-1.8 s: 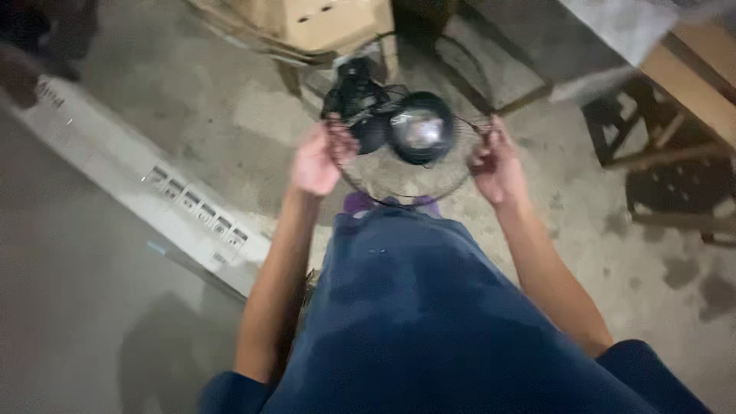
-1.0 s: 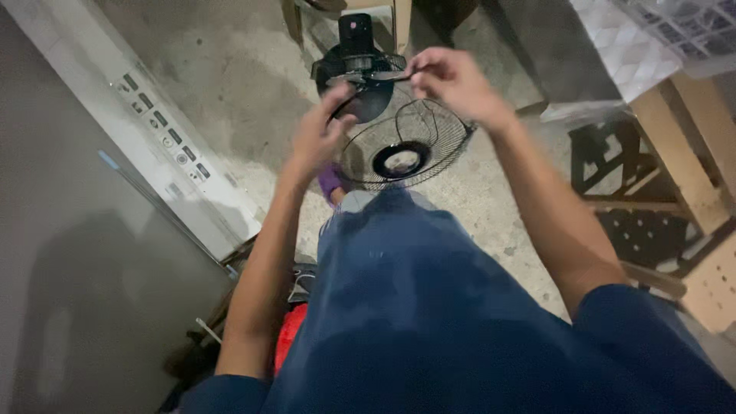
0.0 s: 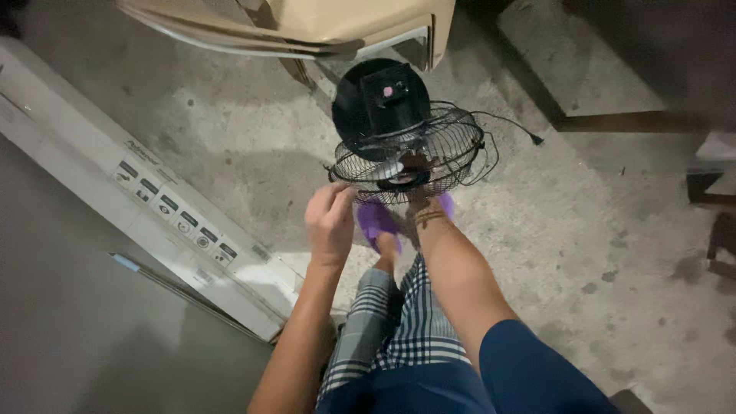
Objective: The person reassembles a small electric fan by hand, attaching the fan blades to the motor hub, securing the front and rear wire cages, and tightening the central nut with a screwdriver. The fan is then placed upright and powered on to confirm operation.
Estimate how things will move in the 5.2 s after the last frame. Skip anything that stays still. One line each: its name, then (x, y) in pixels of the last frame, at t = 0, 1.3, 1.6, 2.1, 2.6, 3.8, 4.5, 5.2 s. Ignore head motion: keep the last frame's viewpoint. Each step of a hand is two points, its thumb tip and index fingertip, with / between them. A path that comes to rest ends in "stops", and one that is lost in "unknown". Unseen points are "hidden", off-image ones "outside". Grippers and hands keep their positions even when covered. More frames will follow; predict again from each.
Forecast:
black wire front fan grille: (405, 168) (408, 162) (411, 144) (425, 104) (429, 99) (401, 75) (402, 71) (419, 105)
small black electric fan: (385, 115) (385, 115) (385, 115) (398, 90) (398, 92) (398, 74) (401, 73) (396, 101)
left hand: (349, 197)/(352, 192) (349, 177)/(345, 170) (347, 152)/(341, 134) (407, 125)/(367, 29) (408, 119)/(389, 28) (399, 109)/(385, 5) (404, 103)/(387, 21) (390, 118)/(366, 35)
right hand: (421, 148)/(405, 141) (440, 147)/(414, 135) (450, 137)/(422, 121) (449, 104)/(412, 81) (452, 103)/(417, 86) (429, 94)/(399, 27) (424, 79)/(388, 36) (480, 84)/(473, 77)

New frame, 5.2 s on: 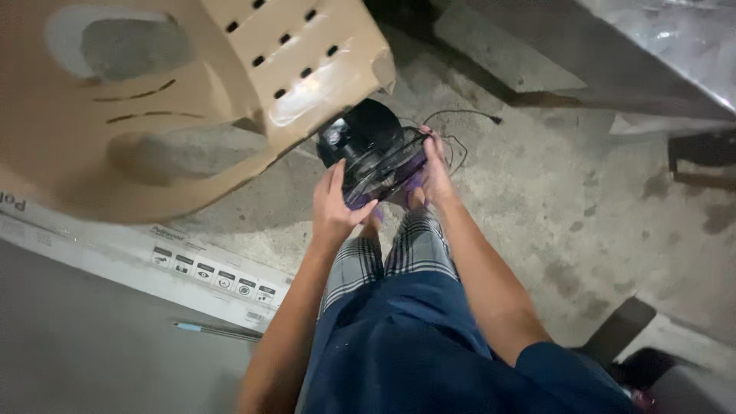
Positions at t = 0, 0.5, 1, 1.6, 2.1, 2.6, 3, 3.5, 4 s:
black wire front fan grille: (389, 176) (396, 167) (395, 153) (394, 150) (420, 151) (410, 147) (413, 152) (425, 155) (418, 158)
small black electric fan: (368, 149) (376, 141) (374, 132) (369, 131) (393, 142) (395, 142) (398, 146) stops
left hand: (373, 202)/(341, 160) (382, 198)/(349, 154) (382, 186)/(346, 143) (384, 188)/(347, 140) (409, 171)/(370, 115) (401, 165)/(354, 123) (403, 170)/(362, 127) (416, 182)/(378, 133) (390, 186)/(364, 128)
right hand: (427, 139)/(421, 128) (429, 135)/(426, 121) (432, 105)/(415, 112) (430, 109)/(422, 109) (373, 201)/(350, 187) (388, 200)/(358, 179) (397, 193)/(373, 173) (402, 201)/(376, 182) (389, 218)/(362, 209)

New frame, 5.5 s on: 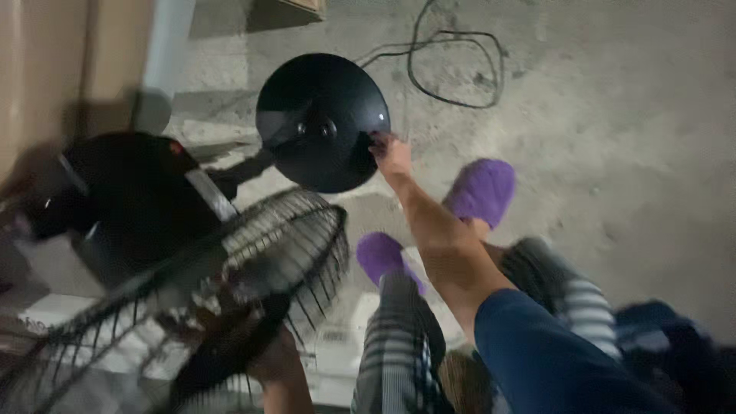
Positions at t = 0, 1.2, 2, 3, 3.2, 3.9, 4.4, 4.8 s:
black wire front fan grille: (219, 334) (275, 316) (263, 337) (263, 337) (263, 337) outside outside outside
small black electric fan: (173, 241) (238, 233) (243, 243) (243, 243) (247, 253) outside outside outside
black power cord with plug: (451, 46) (451, 46) (508, 92) (381, 336) (365, 377) outside outside outside
left hand: (217, 352)/(198, 326) (395, 265)/(397, 247) outside/(664, 233) outside outside outside outside outside
right hand: (376, 149)/(373, 135) (470, 150)/(480, 148) (617, 333)/(574, 283) unknown

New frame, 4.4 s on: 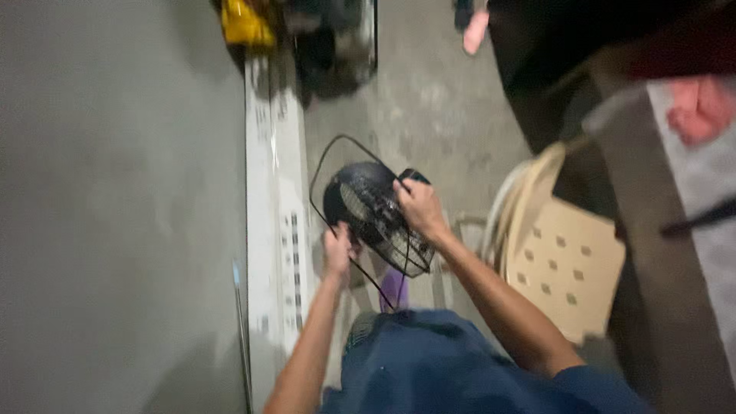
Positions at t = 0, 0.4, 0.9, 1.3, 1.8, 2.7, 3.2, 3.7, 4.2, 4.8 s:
black wire front fan grille: (379, 228) (396, 75) outside outside outside outside stops
small black electric fan: (382, 212) (400, 85) outside outside outside outside outside stops
black power cord with plug: (315, 178) (351, 37) outside outside outside outside outside outside outside outside
left hand: (340, 224)/(342, 234) (368, 97)/(367, 108) outside outside outside outside outside outside outside outside
right hand: (395, 182)/(402, 198) (425, 22)/(427, 36) outside outside outside outside outside outside outside outside

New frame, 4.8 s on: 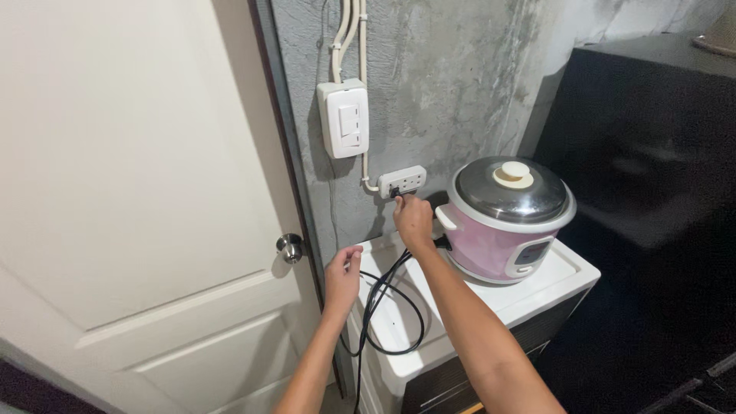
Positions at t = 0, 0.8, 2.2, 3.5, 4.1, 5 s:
black power cord with plug: (374, 287) (360, 405) stops
left hand: (357, 252)/(359, 249) outside outside outside outside outside
right hand: (397, 195)/(403, 203) outside outside outside outside outside

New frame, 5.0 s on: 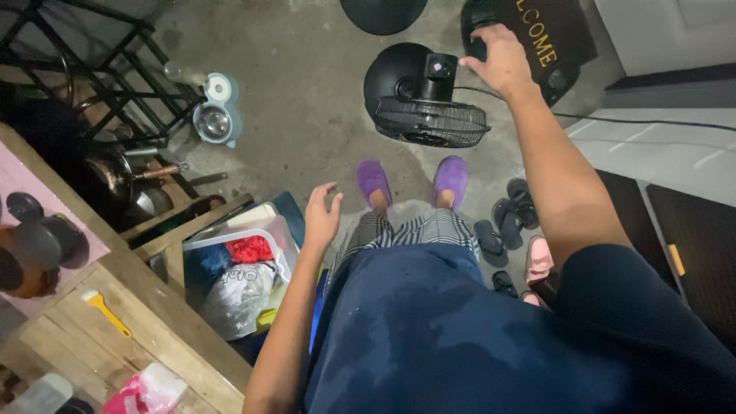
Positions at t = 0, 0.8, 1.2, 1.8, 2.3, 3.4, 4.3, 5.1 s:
black power cord with plug: (609, 118) (609, 118) (609, 118) (609, 118) (609, 118) outside (360, 102) (505, 104)
left hand: (339, 197)/(334, 186) (341, 199)/(336, 188) (341, 199)/(335, 188) (338, 195)/(333, 185) (399, 155)/(398, 149) outside (321, 70)/(330, 83) (394, 277)/(394, 272)
right hand: (462, 65)/(475, 34) (442, 70)/(456, 48) (435, 75)/(445, 52) (431, 77)/(435, 63) (471, 165)/(467, 159) outside (507, 119)/(504, 116) (472, 245)/(478, 239)

